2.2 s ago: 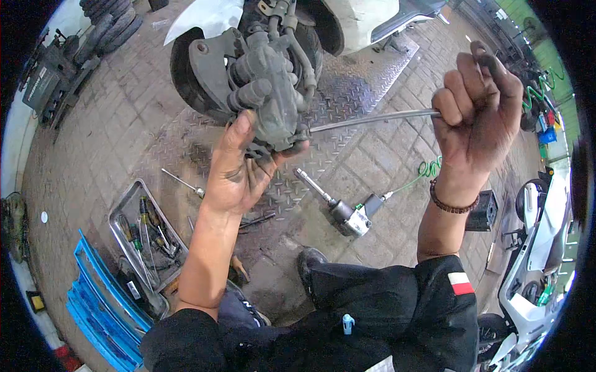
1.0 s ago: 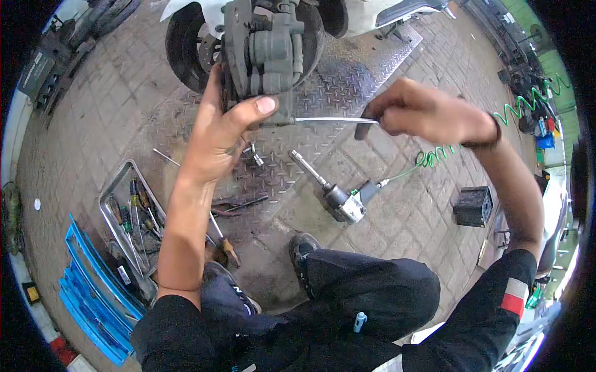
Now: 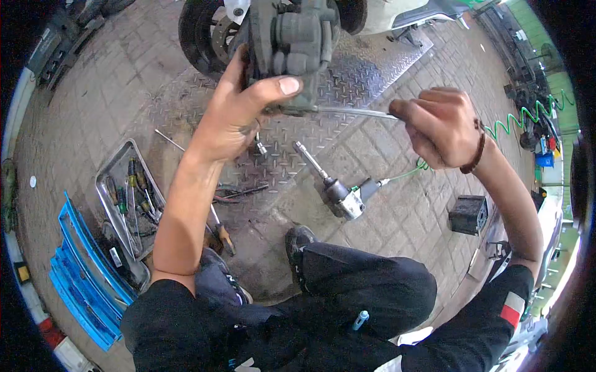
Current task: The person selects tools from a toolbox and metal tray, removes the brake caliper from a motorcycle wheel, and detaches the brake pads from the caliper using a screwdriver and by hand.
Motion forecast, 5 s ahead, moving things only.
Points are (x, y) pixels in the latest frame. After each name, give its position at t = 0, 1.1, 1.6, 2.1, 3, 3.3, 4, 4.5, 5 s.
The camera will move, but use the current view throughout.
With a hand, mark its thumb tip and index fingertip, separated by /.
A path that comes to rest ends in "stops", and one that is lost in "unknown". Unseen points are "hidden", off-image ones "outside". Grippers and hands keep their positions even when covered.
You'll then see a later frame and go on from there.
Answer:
grey brake caliper: (289, 48) (278, 52) (284, 54) (290, 54) (291, 59) (293, 56) (283, 54) (284, 61) (278, 57)
silver hex key: (368, 113) (378, 64) (366, 118) (361, 116) (358, 122) (360, 121) (360, 116) (361, 125) (352, 118)
left hand: (291, 83)/(289, 49) (274, 81)/(285, 55) (279, 82)/(288, 57) (292, 85)/(286, 53) (286, 86)/(283, 56) (290, 86)/(287, 56) (284, 84)/(289, 59) (285, 90)/(280, 55) (285, 86)/(275, 47)
right hand: (414, 123)/(394, 104) (409, 103)/(404, 102) (400, 133)/(391, 125) (398, 129)/(391, 119) (391, 140)/(372, 133) (395, 135)/(382, 113) (397, 127)/(391, 108) (385, 141)/(388, 131) (382, 143)/(383, 140)

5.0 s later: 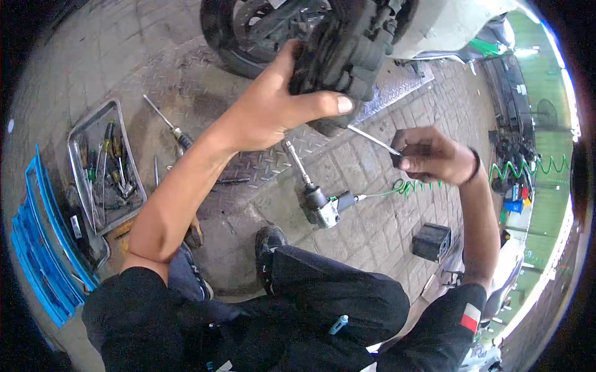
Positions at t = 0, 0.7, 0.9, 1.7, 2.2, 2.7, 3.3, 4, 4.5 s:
grey brake caliper: (343, 63) (350, 63) (364, 61) (373, 44) (389, 36) (387, 73) (355, 89) (358, 90) (392, 63)
silver hex key: (380, 143) (385, 136) (386, 134) (351, 146) (444, 88) (451, 133) (367, 130) (386, 138) (489, 133)
left hand: (349, 99)/(334, 50) (360, 97)/(353, 64) (367, 93)/(355, 66) (332, 74)/(330, 31) (356, 79)/(334, 20) (374, 110)/(366, 61) (323, 105)/(313, 90) (297, 91)/(310, 91) (383, 97)/(381, 47)
right hand: (404, 174)/(402, 170) (440, 128)/(447, 141) (386, 139)/(393, 143) (396, 135)/(401, 127) (416, 123)/(394, 131) (405, 137)/(388, 157) (367, 135)/(375, 136) (373, 136)/(379, 138) (430, 118)/(413, 140)

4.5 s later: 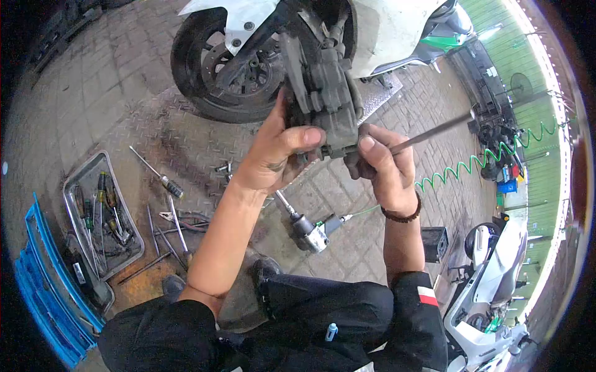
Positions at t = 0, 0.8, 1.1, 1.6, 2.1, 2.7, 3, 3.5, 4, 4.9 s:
grey brake caliper: (324, 98) (349, 79) (344, 86) (336, 105) (325, 110) (318, 112) (322, 116) (320, 114) (298, 108) (327, 113)
silver hex key: (428, 135) (441, 146) (441, 156) (395, 179) (364, 182) (321, 212) (364, 164) (319, 218) (376, 166) (298, 177)
left hand: (317, 132)/(318, 83) (361, 117)/(337, 50) (358, 148)/(329, 53) (326, 168)/(308, 57) (307, 168)/(316, 61) (295, 162)/(313, 62) (302, 170)/(317, 76) (306, 164)/(329, 87) (286, 162)/(301, 75) (338, 156)/(307, 92)
right hand: (365, 139)/(358, 161) (378, 138)/(378, 144) (389, 135)/(369, 136) (356, 157)/(362, 166) (330, 168)/(340, 167) (326, 171)/(334, 163) (335, 166)/(337, 176) (328, 173)/(333, 165) (350, 157)/(344, 171) (319, 175)/(321, 163)

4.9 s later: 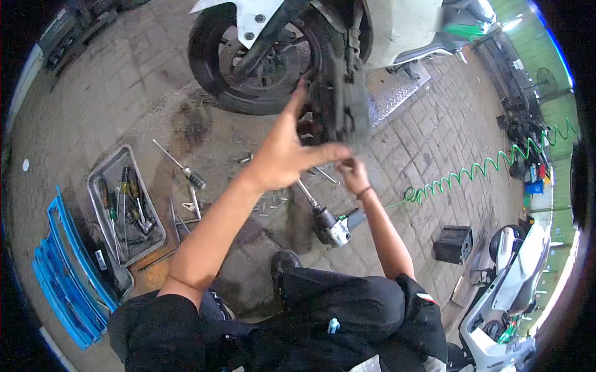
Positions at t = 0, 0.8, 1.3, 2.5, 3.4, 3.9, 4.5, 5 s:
grey brake caliper: (337, 102) (366, 118) (369, 115) (384, 115) (364, 115) (388, 117) (408, 104) (411, 106)
left hand: (347, 149)/(317, 81) (359, 131)/(341, 90) (368, 154)/(343, 96) (377, 173)/(328, 98) (374, 165)/(328, 99) (393, 153)/(359, 100) (418, 124)/(398, 87) (429, 122)/(415, 92)
right hand: (341, 168)/(344, 155) (361, 170)/(369, 170) (372, 169)/(376, 165) (382, 175)/(388, 165) (326, 212)/(331, 201) (389, 172)/(404, 165) (419, 158)/(422, 153) (420, 154)/(422, 157)

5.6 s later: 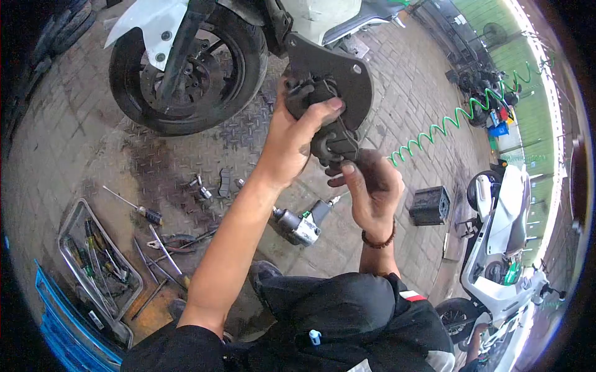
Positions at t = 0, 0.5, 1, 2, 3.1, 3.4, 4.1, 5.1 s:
grey brake caliper: (331, 102) (326, 105) (326, 109) (328, 109) (332, 100) (306, 100) (285, 93) (312, 109)
dark brake pad: (224, 182) (224, 182) (224, 182) (224, 182) (224, 182) (224, 182) (225, 175) (402, 150)
left hand: (335, 104)/(319, 80) (296, 97)/(313, 87) (295, 110)/(310, 94) (312, 123)/(312, 95) (306, 109)/(316, 106) (294, 102)/(303, 93) (278, 113)/(272, 99) (295, 110)/(294, 102)
right hand: (349, 163)/(348, 158) (344, 167)/(347, 161) (342, 168)/(349, 163) (342, 166)/(353, 160) (354, 154)/(369, 131) (256, 190)/(251, 174) (219, 184)/(233, 176) (404, 175)/(407, 148)

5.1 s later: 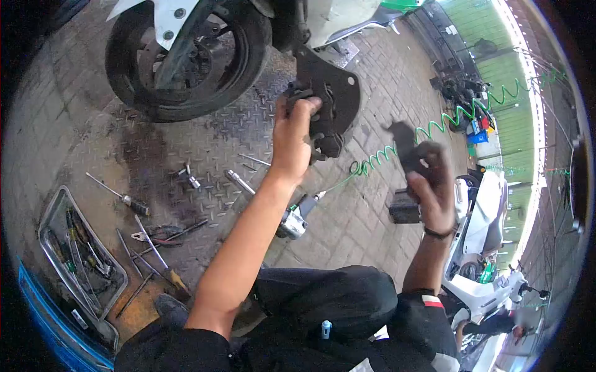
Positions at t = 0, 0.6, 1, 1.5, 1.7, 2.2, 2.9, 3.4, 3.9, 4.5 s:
grey brake caliper: (328, 104) (336, 98) (334, 101) (332, 97) (334, 98) (325, 98) (305, 98) (315, 94) (327, 99) (334, 107)
dark brake pad: (406, 149) (375, 108) (334, 104) (334, 123) (324, 123) hidden hidden hidden hidden hidden
large yellow-handled screwdriver: (164, 263) (164, 263) (164, 263) (164, 263) (164, 263) (164, 263) (164, 263) (168, 263) (378, 227) (397, 210)
left hand: (313, 103)/(309, 96) (320, 106)/(314, 93) (303, 97)/(317, 88) (287, 89)/(332, 86) (287, 87)/(333, 87) (346, 153)/(302, 93) (338, 168)/(311, 97) (341, 146)/(321, 93) (343, 126)/(326, 93) (343, 129)/(328, 98)
right hand: (408, 171)/(410, 147) (393, 123)/(390, 103) (369, 122)/(363, 105) (356, 141)/(360, 126) (348, 153)/(349, 139) (334, 156)/(371, 116) (171, 265)/(175, 248) (173, 281)/(180, 271) (394, 258)/(395, 237) (418, 260)/(427, 238)

